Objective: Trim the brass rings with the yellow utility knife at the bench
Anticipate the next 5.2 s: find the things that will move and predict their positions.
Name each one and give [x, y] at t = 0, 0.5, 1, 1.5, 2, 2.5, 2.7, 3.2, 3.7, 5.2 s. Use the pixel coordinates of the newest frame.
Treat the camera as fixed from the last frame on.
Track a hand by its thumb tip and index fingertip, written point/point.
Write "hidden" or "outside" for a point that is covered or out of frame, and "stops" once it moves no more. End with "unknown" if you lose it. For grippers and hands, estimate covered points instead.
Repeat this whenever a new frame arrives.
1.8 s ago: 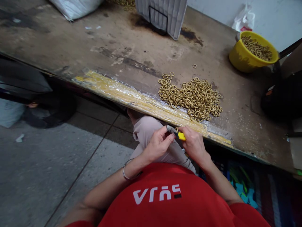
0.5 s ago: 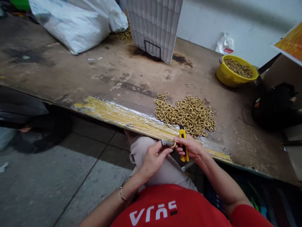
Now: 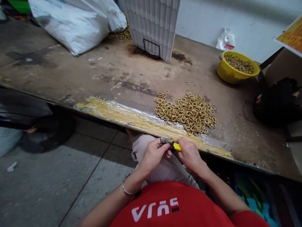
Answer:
yellow utility knife: [177, 147] [192, 133] [179, 119] [182, 138] [178, 148] [195, 137] [189, 131] [191, 127] [184, 143] [181, 141]
brass ring: [172, 143] [173, 154] hidden hidden hidden hidden hidden hidden hidden hidden
brass ring: hidden hidden hidden [170, 138] [172, 142] [174, 153] [177, 155] hidden hidden hidden
brass ring: hidden hidden hidden hidden hidden hidden hidden [181, 128] [172, 143] [165, 152]
left hand: [171, 144]/[171, 146] [171, 158]/[170, 163] [175, 155]/[174, 154] [171, 142]/[170, 140] [173, 144]/[171, 147] [172, 156]/[170, 162] [173, 157]/[171, 161] [172, 159]/[169, 161] [173, 148]/[172, 146] [163, 158]/[163, 160]
right hand: [179, 146]/[176, 146] [194, 135]/[190, 133] [180, 118]/[177, 119] [171, 138]/[173, 139] [178, 146]/[173, 144] [197, 138]/[192, 135] [192, 132]/[189, 130] [183, 126]/[184, 130] [175, 139]/[178, 142] [171, 140]/[170, 147]

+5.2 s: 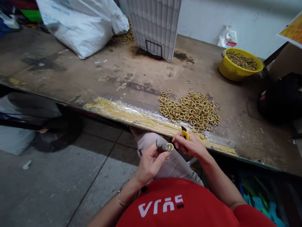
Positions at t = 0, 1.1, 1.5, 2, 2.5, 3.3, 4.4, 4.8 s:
yellow utility knife: [185, 137] [186, 149] [183, 149] [204, 138] [201, 147] [189, 145] [193, 145] [186, 151]
brass ring: [170, 147] [177, 144] [178, 145] [180, 154] hidden hidden hidden hidden
left hand: [169, 152]/[168, 154] [178, 148]/[176, 152] [177, 152]/[176, 158] [179, 155]/[174, 159] [187, 148]/[184, 151] [183, 158]/[182, 163] [181, 147]/[178, 147] [179, 147]/[177, 148]
right hand: [175, 136]/[175, 143] [181, 145]/[177, 143] [185, 144]/[181, 143] [202, 136]/[203, 137] [189, 147]/[187, 150] [196, 144]/[191, 143] [181, 143]/[182, 152] [185, 147]/[181, 147]

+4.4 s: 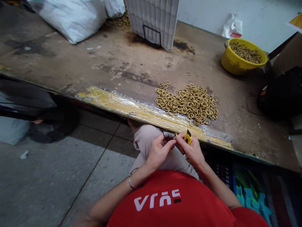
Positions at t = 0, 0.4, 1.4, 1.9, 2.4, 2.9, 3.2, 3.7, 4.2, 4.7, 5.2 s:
yellow utility knife: [188, 138] [182, 144] [192, 127] [192, 136] [183, 144] [179, 144] [189, 127] [192, 126] [184, 137] [179, 142] [181, 142]
brass ring: [176, 136] [174, 136] [178, 146] hidden hidden hidden hidden hidden hidden hidden hidden
brass ring: hidden hidden hidden [177, 138] [176, 139] [173, 140] [173, 147] hidden hidden hidden hidden
brass ring: hidden hidden hidden hidden hidden hidden hidden [179, 126] [172, 135] [174, 136] [175, 137]
left hand: [176, 140]/[174, 140] [174, 140]/[173, 141] [176, 150]/[171, 152] [175, 138]/[175, 139] [176, 143]/[175, 145] [170, 145]/[169, 150] [172, 150]/[169, 155] [174, 136]/[171, 139] [173, 137]/[172, 140] [173, 141]/[172, 144] [174, 143]/[171, 150]
right hand: [177, 136]/[178, 145] [181, 141]/[177, 141] [194, 128]/[192, 127] [181, 136]/[180, 140] [181, 140]/[177, 139] [181, 140]/[178, 141] [192, 128]/[188, 125] [181, 125]/[182, 129] [175, 135]/[173, 138] [178, 138]/[177, 139] [186, 137]/[182, 138]

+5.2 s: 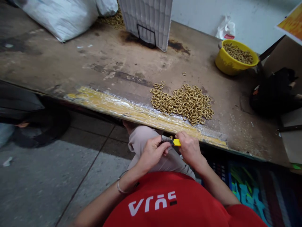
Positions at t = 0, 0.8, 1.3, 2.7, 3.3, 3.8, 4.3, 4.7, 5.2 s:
yellow utility knife: [177, 143] [188, 125] [183, 134] [187, 118] [182, 133] [175, 140] [181, 136] [176, 142] [185, 119]
brass ring: hidden [179, 127] [169, 134] hidden hidden hidden hidden hidden hidden
left hand: [169, 144]/[167, 151] [171, 140]/[168, 139] [169, 137]/[168, 139] [167, 147]/[166, 149] [169, 136]/[168, 140] [171, 140]/[169, 142] [167, 142]/[165, 147] [166, 144]/[163, 151] [171, 148]/[166, 151]
right hand: [182, 137]/[179, 138] [180, 126]/[180, 129] [172, 134]/[172, 140] [192, 118]/[188, 119] [171, 135]/[172, 140] [175, 137]/[172, 139] [181, 134]/[177, 134] [179, 136]/[176, 137] [189, 120]/[187, 120]

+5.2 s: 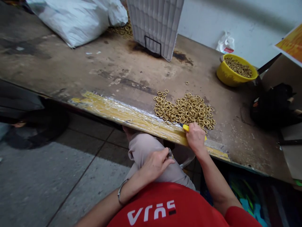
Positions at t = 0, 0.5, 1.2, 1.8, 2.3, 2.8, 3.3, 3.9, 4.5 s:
yellow utility knife: [187, 128] [191, 134] [191, 143] [178, 150] [182, 131] [182, 125] [189, 139] [181, 147] [185, 146]
brass ring: hidden [182, 132] [175, 144] [173, 145] [172, 154] hidden hidden hidden hidden
brass ring: hidden hidden hidden hidden hidden hidden [176, 138] [171, 148] [171, 148]
left hand: [172, 158]/[167, 161] [175, 142]/[171, 142] [177, 147]/[175, 147] [172, 149]/[171, 153] [171, 158]/[164, 164] [170, 158]/[164, 162] [170, 148]/[168, 146] [169, 150]/[170, 151] [173, 153]/[170, 152]
right hand: [191, 129]/[189, 129] [184, 134]/[185, 137] [178, 143]/[177, 145] [177, 145]/[176, 148] [186, 132]/[181, 130] [186, 126]/[184, 126] [178, 136]/[181, 135] [172, 144]/[173, 143] [174, 146]/[171, 144]

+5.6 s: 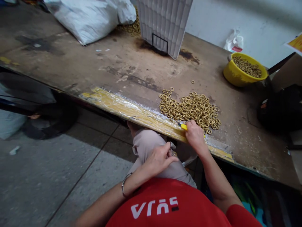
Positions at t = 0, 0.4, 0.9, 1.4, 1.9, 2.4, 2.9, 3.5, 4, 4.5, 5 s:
yellow utility knife: [184, 127] [186, 143] [180, 149] [187, 135] [179, 119] [190, 140] [186, 148] [179, 149] [185, 140] [189, 147] [187, 150]
brass ring: hidden [175, 146] [175, 144] [176, 160] hidden hidden hidden hidden hidden hidden hidden
brass ring: hidden hidden hidden hidden hidden [180, 136] [176, 145] [174, 142] [174, 150] [175, 152] [175, 149]
left hand: [177, 156]/[170, 156] [176, 146]/[173, 146] [176, 148]/[172, 148] [173, 160]/[169, 165] [175, 154]/[169, 157] [173, 143]/[170, 143] [173, 149]/[174, 151] [176, 147]/[173, 149] [174, 155]/[172, 157] [174, 157]/[172, 156] [175, 151]/[172, 153]
right hand: [189, 129]/[185, 129] [176, 144]/[179, 150] [183, 149]/[177, 148] [189, 138]/[186, 136] [179, 120]/[178, 120] [182, 133]/[182, 137] [178, 141]/[178, 147] [180, 147]/[178, 148] [190, 141]/[188, 142] [177, 148]/[175, 149] [176, 149]/[173, 149]

